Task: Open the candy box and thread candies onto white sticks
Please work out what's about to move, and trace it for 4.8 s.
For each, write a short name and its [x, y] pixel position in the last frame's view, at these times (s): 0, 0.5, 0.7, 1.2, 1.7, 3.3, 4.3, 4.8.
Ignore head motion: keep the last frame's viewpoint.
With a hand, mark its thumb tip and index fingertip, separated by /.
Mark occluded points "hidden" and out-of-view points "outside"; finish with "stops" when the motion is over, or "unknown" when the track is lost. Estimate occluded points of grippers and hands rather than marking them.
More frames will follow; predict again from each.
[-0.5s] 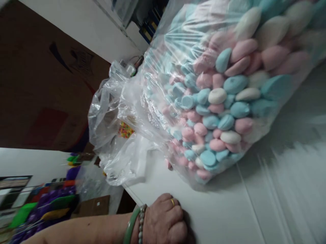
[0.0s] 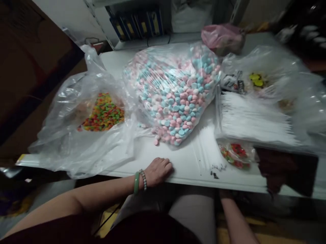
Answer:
bundle of white sticks: [206, 141] [206, 141] [206, 141] [206, 141] [207, 137] hidden [114, 135] [121, 134]
single white stick: hidden [223, 227] [219, 214] hidden hidden hidden hidden hidden
left hand: [171, 170]/[169, 170] [152, 183]/[152, 182] [123, 176]/[124, 178] [108, 188]/[109, 192] [115, 196]/[116, 197] [140, 163]/[148, 145] [102, 150]/[104, 139] [115, 149]/[120, 143]

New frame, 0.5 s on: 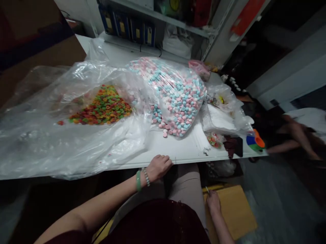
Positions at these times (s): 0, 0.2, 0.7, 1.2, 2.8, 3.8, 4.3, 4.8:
bundle of white sticks: [200, 139] [200, 139] [200, 139] [199, 130] hidden [127, 127] [132, 127] [138, 124]
single white stick: [208, 190] [207, 180] hidden hidden hidden hidden hidden hidden
left hand: [172, 163]/[169, 164] [146, 162]/[144, 165] [125, 179]/[124, 183] [137, 182]/[136, 184] [184, 138]/[182, 128] [106, 144]/[107, 133] [123, 143]/[126, 136] [108, 114]/[102, 111]
right hand: [210, 194]/[206, 192] [208, 183]/[206, 182] [199, 140]/[199, 140] [200, 137]/[198, 136] [170, 140]/[167, 138] [127, 137]/[126, 134] [133, 135]/[131, 133] [136, 131]/[138, 128]

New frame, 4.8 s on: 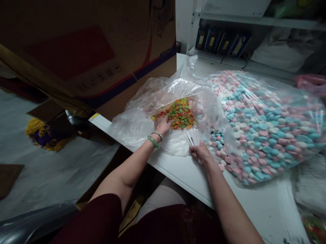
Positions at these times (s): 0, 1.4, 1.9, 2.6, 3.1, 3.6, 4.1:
bundle of white sticks: [194, 140] [215, 144] [226, 156] [251, 194] [252, 223] [255, 237] [250, 235]
handful of colorful gummy rings: hidden hidden [217, 156] [208, 152] [207, 155] stops
right hand: [190, 147]/[193, 144] [208, 152]/[211, 150] [220, 162]/[220, 157] [237, 196]/[238, 198] [237, 223]/[237, 220] [240, 235]/[239, 228] [236, 233]/[235, 226]

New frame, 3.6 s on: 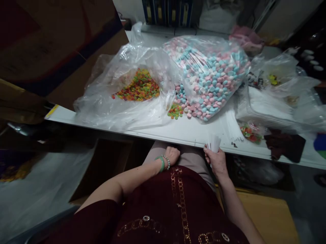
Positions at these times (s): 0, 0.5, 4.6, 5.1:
bundle of white sticks: [213, 145] [211, 145] [135, 118] [135, 123]
clear bag of colorful gummy rings: [135, 90] [135, 90] [143, 82] [138, 88]
left hand: [176, 154]/[176, 158] [176, 155]/[176, 157] [119, 34]/[119, 32] [98, 82]/[96, 82]
right hand: [204, 148]/[205, 147] [202, 148]/[203, 147] [143, 118]/[139, 118] [145, 120]/[141, 122]

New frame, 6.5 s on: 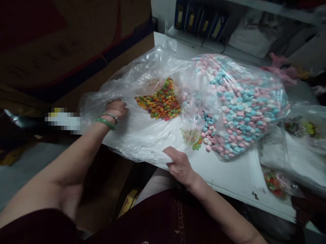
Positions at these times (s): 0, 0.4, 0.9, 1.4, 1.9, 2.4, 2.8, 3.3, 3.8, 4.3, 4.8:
bundle of white sticks: [165, 158] [218, 165] [229, 170] [230, 169] [229, 169] [227, 166] [225, 168] [207, 176] [213, 172] [208, 172] [202, 166]
pink marshmallow: hidden hidden hidden [206, 153] [208, 152] [204, 153] [201, 153] [196, 154] [200, 158] [197, 162] [198, 163]
left hand: [130, 108]/[127, 108] [183, 156]/[183, 158] [207, 146]/[206, 145] [203, 158]/[205, 155] [208, 157]/[207, 158] [207, 157]/[204, 156] [205, 156]/[207, 152] [200, 153]/[200, 151] [202, 155]/[202, 154] [201, 160]/[200, 157] [199, 162]/[202, 164]
right hand: [165, 158]/[160, 158] [210, 170]/[211, 168] [220, 170]/[218, 168] [220, 170]/[218, 168] [220, 170]/[217, 168] [220, 171]/[218, 167] [218, 171]/[217, 167] [209, 180]/[204, 177] [207, 175]/[203, 173] [204, 175]/[202, 176] [200, 169]/[197, 172]

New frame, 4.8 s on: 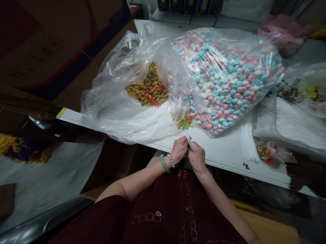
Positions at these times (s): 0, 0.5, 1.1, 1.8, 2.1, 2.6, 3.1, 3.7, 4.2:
bundle of white sticks: [191, 143] [199, 143] [201, 142] [200, 144] [198, 144] [198, 146] [212, 142] [221, 146] [221, 146]
pink marshmallow: [188, 141] [191, 143] [192, 142] [190, 143] [189, 143] [189, 141] [203, 142] [211, 142] [211, 142]
yellow-green gummy ring: hidden hidden hidden hidden [186, 134] [188, 137] [202, 139] [211, 139] [211, 139]
left hand: [188, 140]/[191, 142] [176, 126]/[178, 123] [176, 126]/[175, 127] [186, 134]/[183, 135] [189, 135]/[185, 136] [192, 135]/[187, 138] [200, 134]/[196, 139] [192, 140]/[193, 142] [193, 136]/[193, 137]
right hand: [189, 146]/[187, 149] [194, 148]/[193, 147] [194, 147]/[195, 147] [192, 148]/[193, 148] [192, 149]/[192, 149] [192, 148]/[190, 146] [202, 144]/[202, 144] [210, 146]/[211, 147] [210, 146]/[212, 146]

